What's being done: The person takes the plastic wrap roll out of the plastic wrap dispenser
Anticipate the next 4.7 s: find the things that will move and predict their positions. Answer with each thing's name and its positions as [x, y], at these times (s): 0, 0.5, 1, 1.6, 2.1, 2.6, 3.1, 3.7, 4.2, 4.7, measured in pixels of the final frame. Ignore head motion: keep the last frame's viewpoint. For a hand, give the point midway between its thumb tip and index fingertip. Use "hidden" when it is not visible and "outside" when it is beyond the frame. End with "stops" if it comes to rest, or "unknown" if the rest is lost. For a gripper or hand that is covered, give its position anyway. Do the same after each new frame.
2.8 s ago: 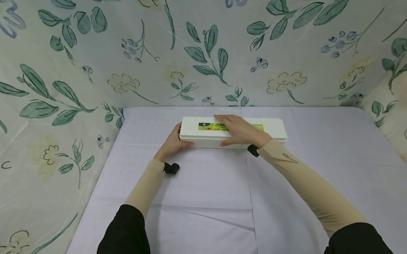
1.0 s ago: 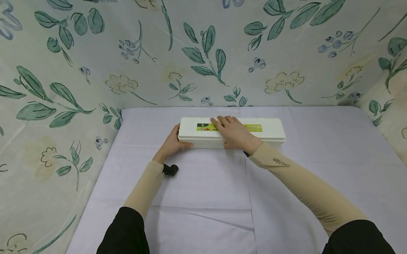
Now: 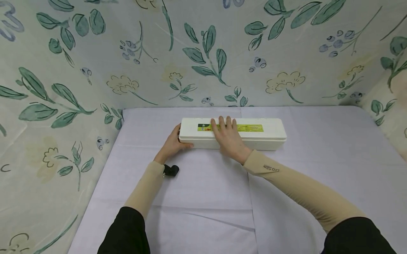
white dispenser lid with green-yellow label: [233, 129] [232, 127] [233, 127] [232, 126] [232, 126] [232, 121] [233, 120] [236, 120] [240, 120] [246, 120]
right hand: [221, 131] [221, 129] [222, 130] [223, 129] [224, 128] [224, 123] [225, 122] [227, 122] [231, 123] [236, 123]

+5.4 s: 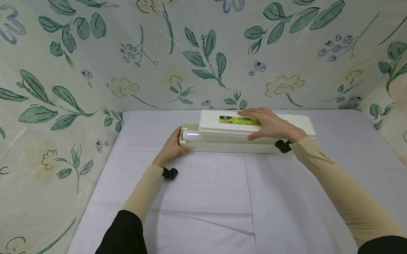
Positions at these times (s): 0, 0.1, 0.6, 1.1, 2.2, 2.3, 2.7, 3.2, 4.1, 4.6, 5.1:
white dispenser lid with green-yellow label: [256, 123] [258, 123] [265, 125] [272, 125] [287, 126] [289, 126] [294, 126] [299, 128] [313, 130] [320, 131] [328, 132]
right hand: [246, 126] [247, 125] [255, 126] [262, 126] [276, 126] [277, 127] [282, 127] [288, 127] [300, 128] [308, 128] [314, 128]

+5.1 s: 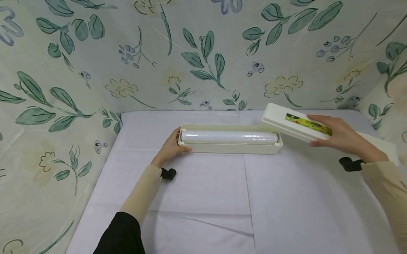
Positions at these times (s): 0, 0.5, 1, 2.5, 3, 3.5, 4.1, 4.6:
white dispenser lid with green-yellow label: [326, 133] [335, 135] [342, 136] [353, 142] [355, 146] [357, 150] [358, 153] [355, 156]
right hand: [313, 129] [320, 130] [328, 131] [340, 137] [341, 140] [343, 143] [345, 146] [345, 150]

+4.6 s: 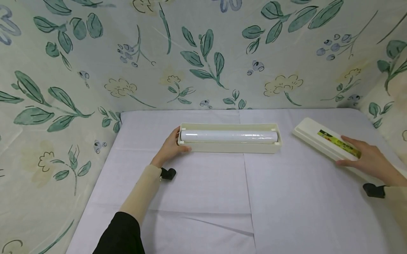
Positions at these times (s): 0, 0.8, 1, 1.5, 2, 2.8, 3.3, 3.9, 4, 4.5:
right hand: [345, 149] [342, 151] [341, 152] [341, 152] [339, 144] [330, 127] [318, 123] [307, 121] [304, 120] [293, 119]

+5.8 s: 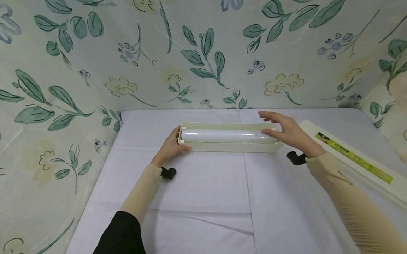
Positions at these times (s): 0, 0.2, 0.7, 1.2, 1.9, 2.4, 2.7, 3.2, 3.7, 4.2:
right hand: [264, 123] [259, 125] [253, 127] [247, 128] [238, 131] [231, 133] [230, 134] [228, 135] stops

